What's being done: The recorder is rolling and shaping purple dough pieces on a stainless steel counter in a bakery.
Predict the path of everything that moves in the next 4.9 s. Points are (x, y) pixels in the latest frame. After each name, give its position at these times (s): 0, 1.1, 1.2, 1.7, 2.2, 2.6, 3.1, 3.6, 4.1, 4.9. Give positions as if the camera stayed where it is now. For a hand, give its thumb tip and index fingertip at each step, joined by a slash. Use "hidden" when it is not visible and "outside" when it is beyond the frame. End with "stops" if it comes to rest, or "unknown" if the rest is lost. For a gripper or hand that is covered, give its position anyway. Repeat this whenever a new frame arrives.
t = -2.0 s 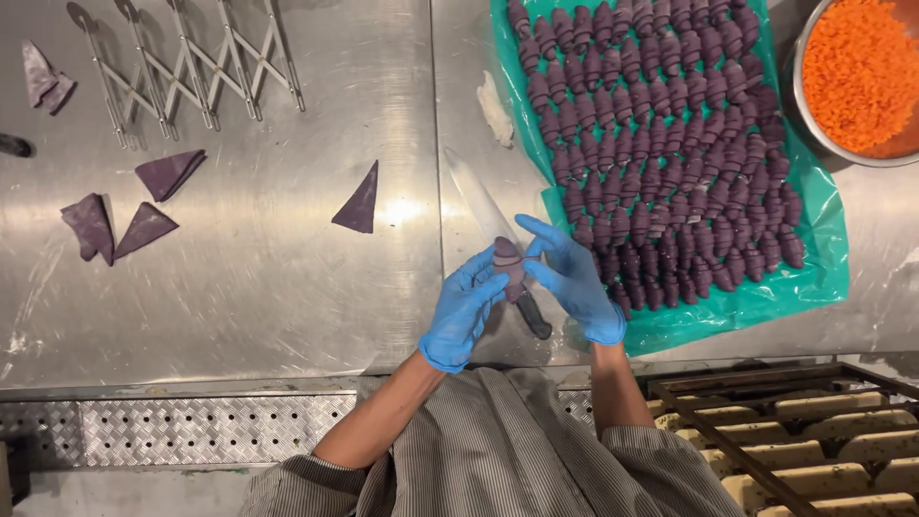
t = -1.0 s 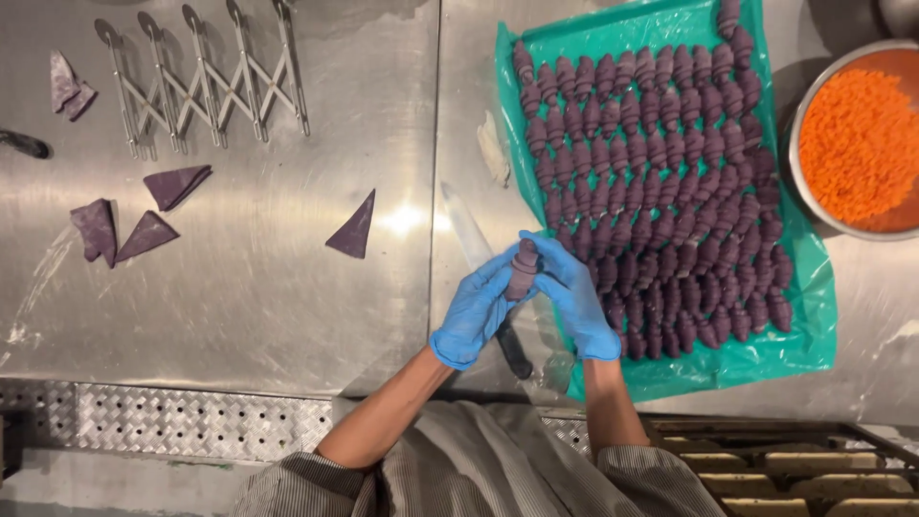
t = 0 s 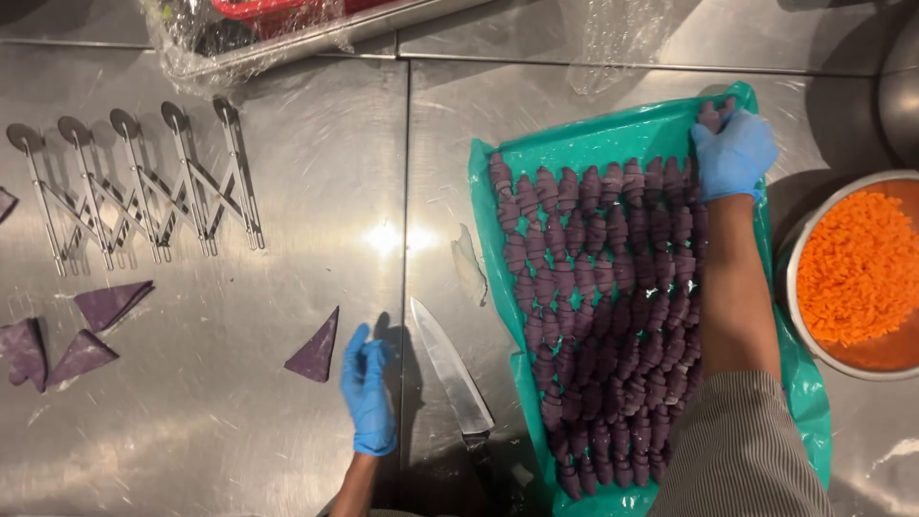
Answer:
purple dough piece with blunt tip: (316, 352) (343, 418) (325, 444) (306, 463) (311, 452) (304, 427) (303, 391) (302, 430) (299, 433) (288, 448)
left hand: (375, 350)/(370, 327) (322, 425)/(315, 398) (308, 465)/(303, 424) (303, 485)/(288, 457) (335, 505)/(319, 468) (332, 515)/(314, 477) (340, 516)/(320, 471) (319, 516)/(314, 487) (282, 475)/(285, 466) (281, 476)/(272, 467)
right hand: (695, 120)/(714, 130) (371, 469)/(353, 450) (347, 457)/(316, 451) (284, 466)/(284, 457) (283, 458)/(284, 449) (283, 383)/(285, 377) (273, 283)/(276, 285) (280, 336)/(287, 313) (312, 491)/(302, 478) (295, 486)/(293, 481)

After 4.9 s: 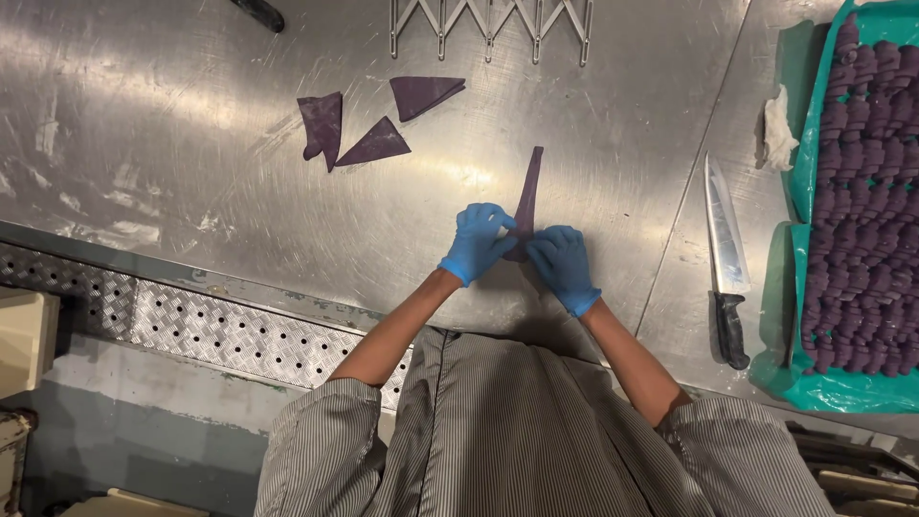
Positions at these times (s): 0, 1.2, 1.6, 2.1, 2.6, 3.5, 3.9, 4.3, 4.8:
left hand: (511, 242)/(511, 227) (514, 248)/(511, 238) (512, 257)/(517, 247) (513, 253)/(515, 245) (512, 247)/(517, 238) (517, 243)/(520, 231) (519, 239)/(520, 224) (518, 232)/(524, 214) (535, 210)/(538, 183)
right hand: (530, 251)/(532, 244) (524, 262)/(532, 250) (529, 261)/(531, 248) (526, 262)/(530, 252) (530, 257)/(536, 240) (527, 248)/(531, 232) (526, 242)/(530, 223) (527, 238)/(536, 214) (548, 220)/(568, 184)

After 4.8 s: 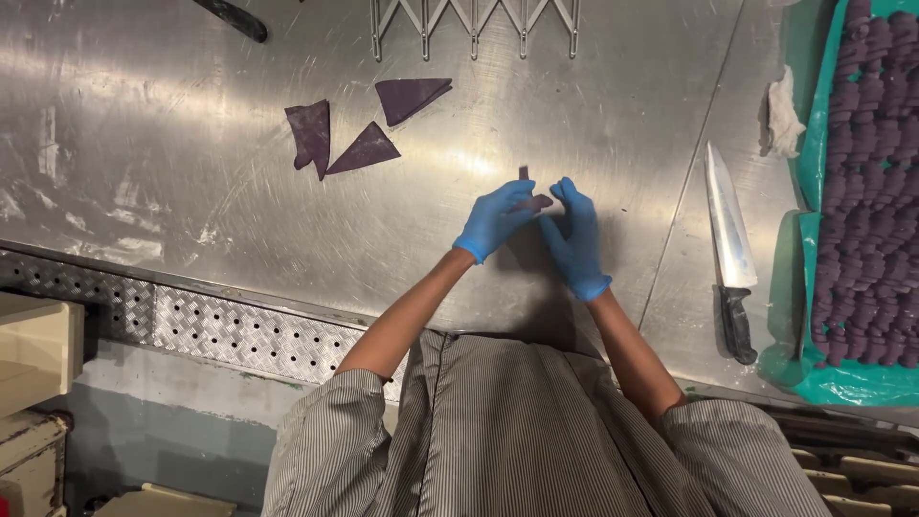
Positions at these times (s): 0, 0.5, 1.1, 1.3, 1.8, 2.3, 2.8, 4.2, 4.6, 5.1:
purple dough piece with blunt tip: (531, 203) (547, 219) (581, 236) (586, 237) (598, 241) (608, 243) (609, 245) (725, 224) (884, 114) outside
left hand: (533, 209)/(534, 180) (530, 226)/(544, 212) (560, 249)/(578, 233) (565, 251)/(583, 234) (583, 255)/(600, 240) (590, 254)/(606, 232) (595, 252)/(610, 230) (705, 215)/(723, 214) (717, 158)/(717, 145) (558, 172)/(552, 164)
right hand: (545, 220)/(565, 182) (554, 235)/(549, 190) (587, 254)/(581, 210) (594, 255)/(591, 208) (606, 261)/(608, 211) (622, 254)/(627, 209) (623, 254)/(628, 207) (735, 233)/(727, 204) (870, 130)/(877, 127) outside

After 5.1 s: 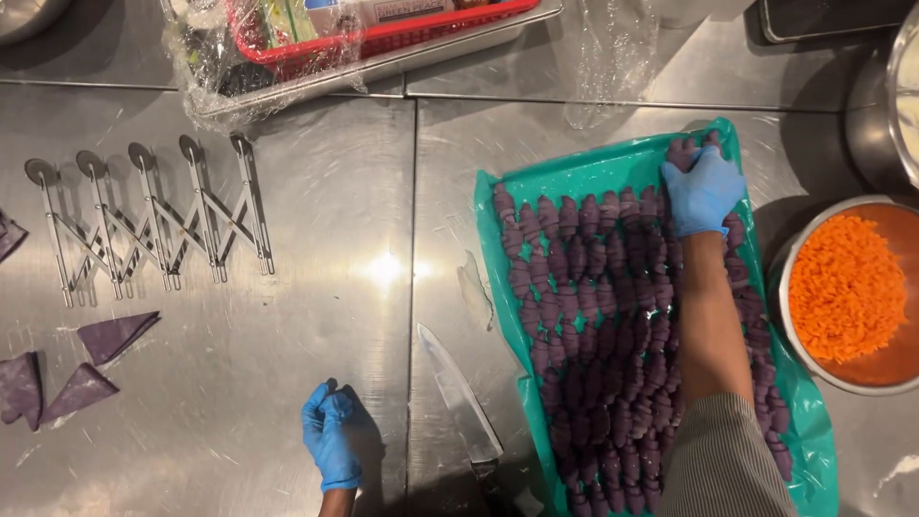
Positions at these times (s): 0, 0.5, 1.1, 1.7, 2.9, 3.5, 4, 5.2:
purple dough piece with blunt tip: (678, 155) (696, 168) hidden hidden hidden hidden hidden hidden
purple dough piece with pointed tip: (113, 336) (113, 336) (113, 336) (140, 383) (326, 496) (316, 495) (313, 471) (309, 480)
left hand: (332, 398)/(329, 386) (325, 411)/(313, 397) (164, 296)/(140, 302) (179, 386)/(160, 369) (327, 506)/(330, 488) outside/(339, 511) outside/(337, 513) outside/(309, 497)
right hand: (662, 165)/(696, 154) (673, 185)/(728, 153) (549, 424)/(556, 430) (383, 474)/(383, 462) (310, 493)/(308, 480) (311, 487)/(310, 477) (306, 404)/(302, 403) outside

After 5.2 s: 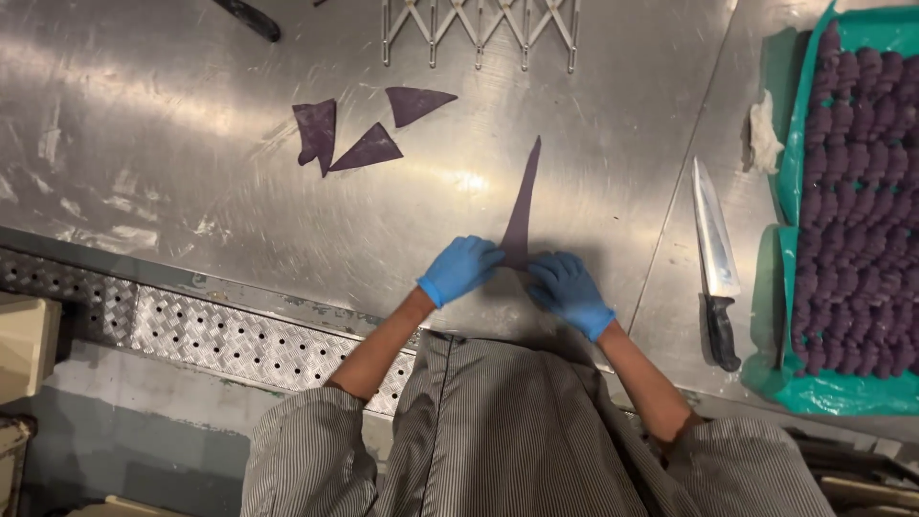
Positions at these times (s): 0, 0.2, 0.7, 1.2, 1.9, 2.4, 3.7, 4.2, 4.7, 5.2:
purple dough piece with pointed tip: (518, 223) (515, 230) (516, 234) (515, 239) (516, 237) (518, 236) (517, 229) (519, 220) (521, 212) (525, 195)
left hand: (490, 268)/(499, 247) (484, 271)/(495, 260) (493, 269)/(492, 264) (495, 263)/(499, 251) (505, 272)/(495, 265) (510, 269)/(499, 259) (512, 252)/(505, 245) (513, 243)/(512, 228) (516, 235)/(523, 213) (515, 199)/(522, 187)
right hand: (529, 290)/(531, 263) (526, 281)/(523, 264) (523, 279)/(526, 268) (531, 278)/(531, 266) (515, 271)/(527, 265) (514, 266)/(532, 260) (518, 264)/(519, 243) (519, 251)/(521, 234) (522, 239)/(525, 220) (527, 215)/(551, 168)

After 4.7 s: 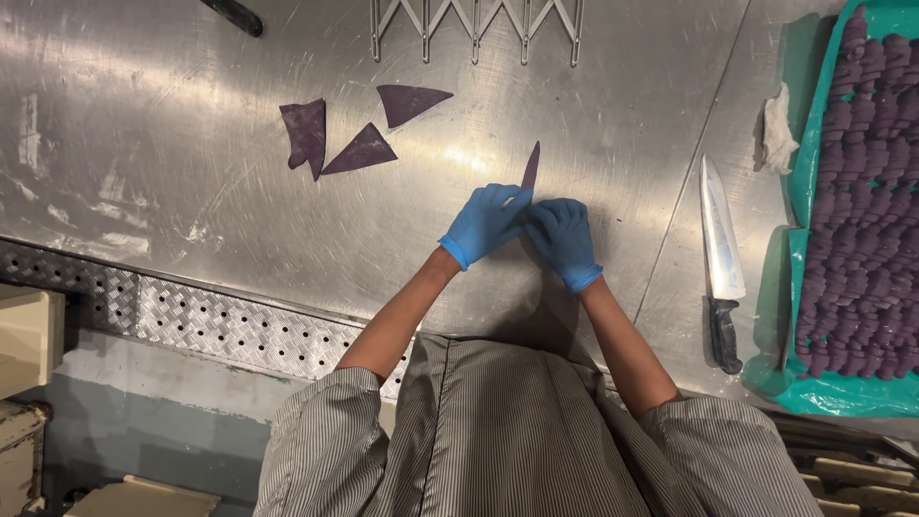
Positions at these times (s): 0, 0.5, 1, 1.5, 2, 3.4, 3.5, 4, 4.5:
purple dough piece with pointed tip: (527, 198) (532, 182) (549, 227) (609, 253) (670, 253) (705, 203) (721, 195) (915, 82) (899, 64)
left hand: (522, 223)/(529, 199) (521, 186)/(528, 172) (541, 240)/(553, 222) (593, 262)/(609, 241) (659, 261)/(666, 239) (712, 203)/(709, 180) (725, 191)/(712, 161) (676, 179)/(660, 147) (563, 200)/(550, 180)
right hand: (528, 226)/(531, 207) (533, 204)/(559, 153) (560, 240)/(561, 193) (621, 261)/(636, 209) (688, 261)/(699, 209) (705, 219)/(703, 189) (720, 209)/(712, 180) (902, 89)/(905, 94) (874, 76)/outside

